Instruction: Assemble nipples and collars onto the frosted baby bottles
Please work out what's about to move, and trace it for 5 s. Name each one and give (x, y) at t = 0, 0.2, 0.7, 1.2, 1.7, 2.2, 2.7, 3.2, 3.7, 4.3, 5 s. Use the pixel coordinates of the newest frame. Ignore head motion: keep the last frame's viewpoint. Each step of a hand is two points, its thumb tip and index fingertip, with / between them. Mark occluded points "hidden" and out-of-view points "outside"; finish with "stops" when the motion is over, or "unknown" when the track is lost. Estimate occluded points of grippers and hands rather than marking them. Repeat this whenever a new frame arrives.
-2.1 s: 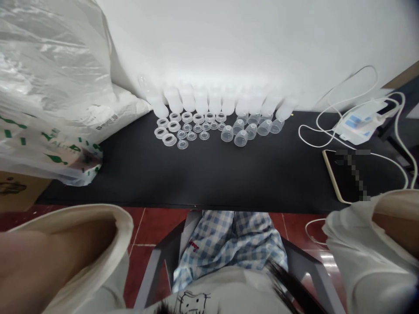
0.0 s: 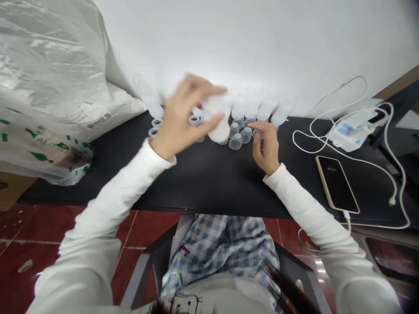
frosted baby bottle: (217, 117) (229, 147) (224, 143) (210, 133) stops
translucent collar ring: (218, 120) (218, 120) (218, 120) (218, 120) (220, 118) (220, 125) (200, 127) (210, 135) (238, 141) (232, 140) (235, 147)
clear silicone nipple: hidden hidden hidden hidden hidden hidden hidden hidden (244, 135) (235, 138) (238, 146)
left hand: (223, 118)/(224, 93) (238, 147)/(240, 134) (230, 151)/(231, 127) (218, 142)/(205, 120) (217, 141)/(205, 122) (220, 146)/(210, 116) (208, 137)/(190, 130) (216, 149)/(207, 125) (243, 151)/(232, 132) (236, 145)/(228, 134) (233, 147)/(231, 137)
right hand: (258, 135)/(247, 126) (251, 138)/(242, 132) (242, 142)/(235, 132) (228, 139)/(224, 125) (222, 121)/(219, 121) (224, 123)/(227, 128) (226, 112)/(220, 111) (222, 118)/(216, 119) (246, 127)/(243, 124) (238, 149)/(240, 138) (239, 149)/(240, 145)

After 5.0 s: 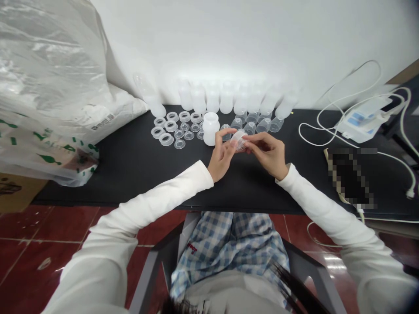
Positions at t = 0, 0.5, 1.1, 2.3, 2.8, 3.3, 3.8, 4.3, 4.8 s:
clear silicone nipple: (242, 141) (243, 143) (240, 147) (241, 151) (242, 148) (242, 148) (241, 144) (241, 148) (240, 144)
left hand: (236, 141)/(234, 133) (237, 140)/(235, 141) (241, 142)/(238, 140) (241, 145)/(235, 145) (240, 146)/(235, 142) (242, 146)/(236, 143) (242, 146)/(233, 140) stops

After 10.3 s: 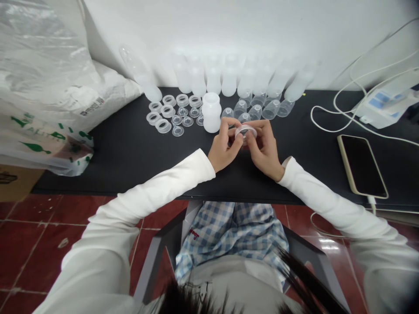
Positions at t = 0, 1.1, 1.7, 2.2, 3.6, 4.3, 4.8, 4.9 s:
left hand: (245, 134)/(240, 128) (248, 138)/(244, 130) (245, 137)/(245, 129) (245, 134)/(244, 127) (246, 138)/(244, 128) (243, 142)/(246, 132) stops
right hand: (247, 134)/(243, 128) (248, 134)/(249, 130) (245, 138)/(248, 130) (248, 135)/(248, 127) (244, 140)/(248, 128) (249, 141)/(248, 132) (246, 141)/(248, 135) (247, 140)/(248, 136)

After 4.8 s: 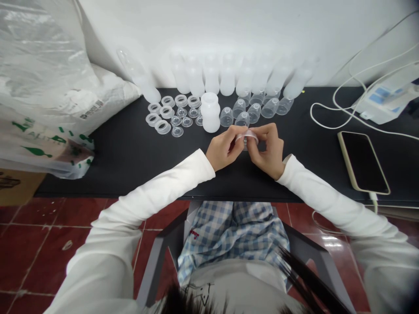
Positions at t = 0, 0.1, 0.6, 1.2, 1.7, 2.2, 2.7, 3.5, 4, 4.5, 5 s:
frosted baby bottle: (210, 113) (210, 113) (210, 113) (210, 113) (210, 113) (210, 113) (210, 113) (235, 123) stops
translucent collar ring: (247, 139) (247, 138) (245, 133) (248, 128) (245, 129) (246, 128) (252, 123) (260, 110) (255, 116) (249, 119) (250, 118)
clear silicone nipple: (247, 141) (247, 141) (245, 135) (248, 120) (249, 128) (254, 126) (255, 122) (270, 107) (264, 112) (260, 115) (260, 113)
left hand: (243, 139)/(247, 132) (243, 139)/(246, 130) (242, 135)/(241, 126) (244, 138)/(247, 116) (252, 139)/(245, 118) (253, 140)/(246, 117) (233, 128)/(233, 109) (241, 132)/(236, 109) (247, 142)/(237, 114) (243, 137)/(235, 115) (242, 136)/(236, 112)
right hand: (245, 140)/(247, 134) (246, 139)/(247, 135) (243, 140)/(249, 126) (252, 131)/(246, 122) (248, 138)/(247, 120) (253, 133)/(251, 120) (265, 115)/(248, 119) (272, 108)/(263, 101) (265, 114)/(255, 108) (257, 115)/(255, 114) (251, 127)/(255, 103)

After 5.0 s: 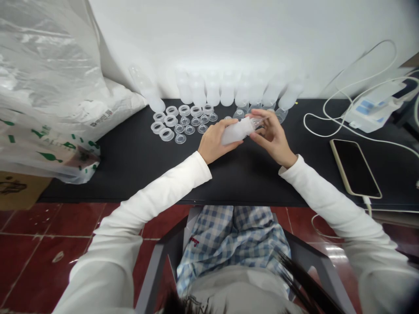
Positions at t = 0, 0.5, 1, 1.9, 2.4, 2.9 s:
clear silicone nipple: (257, 123) (258, 132) (253, 117) (257, 123) (256, 124) hidden
left hand: (241, 143)/(235, 122) (241, 141)/(244, 127) (242, 136)/(234, 116) (239, 139)/(238, 120) (240, 139)/(237, 122) (234, 132)/(231, 112)
right hand: (250, 135)/(253, 113) (253, 118)/(258, 136) (242, 114)/(247, 112) (243, 119)/(246, 117) (245, 122)/(246, 119) unknown

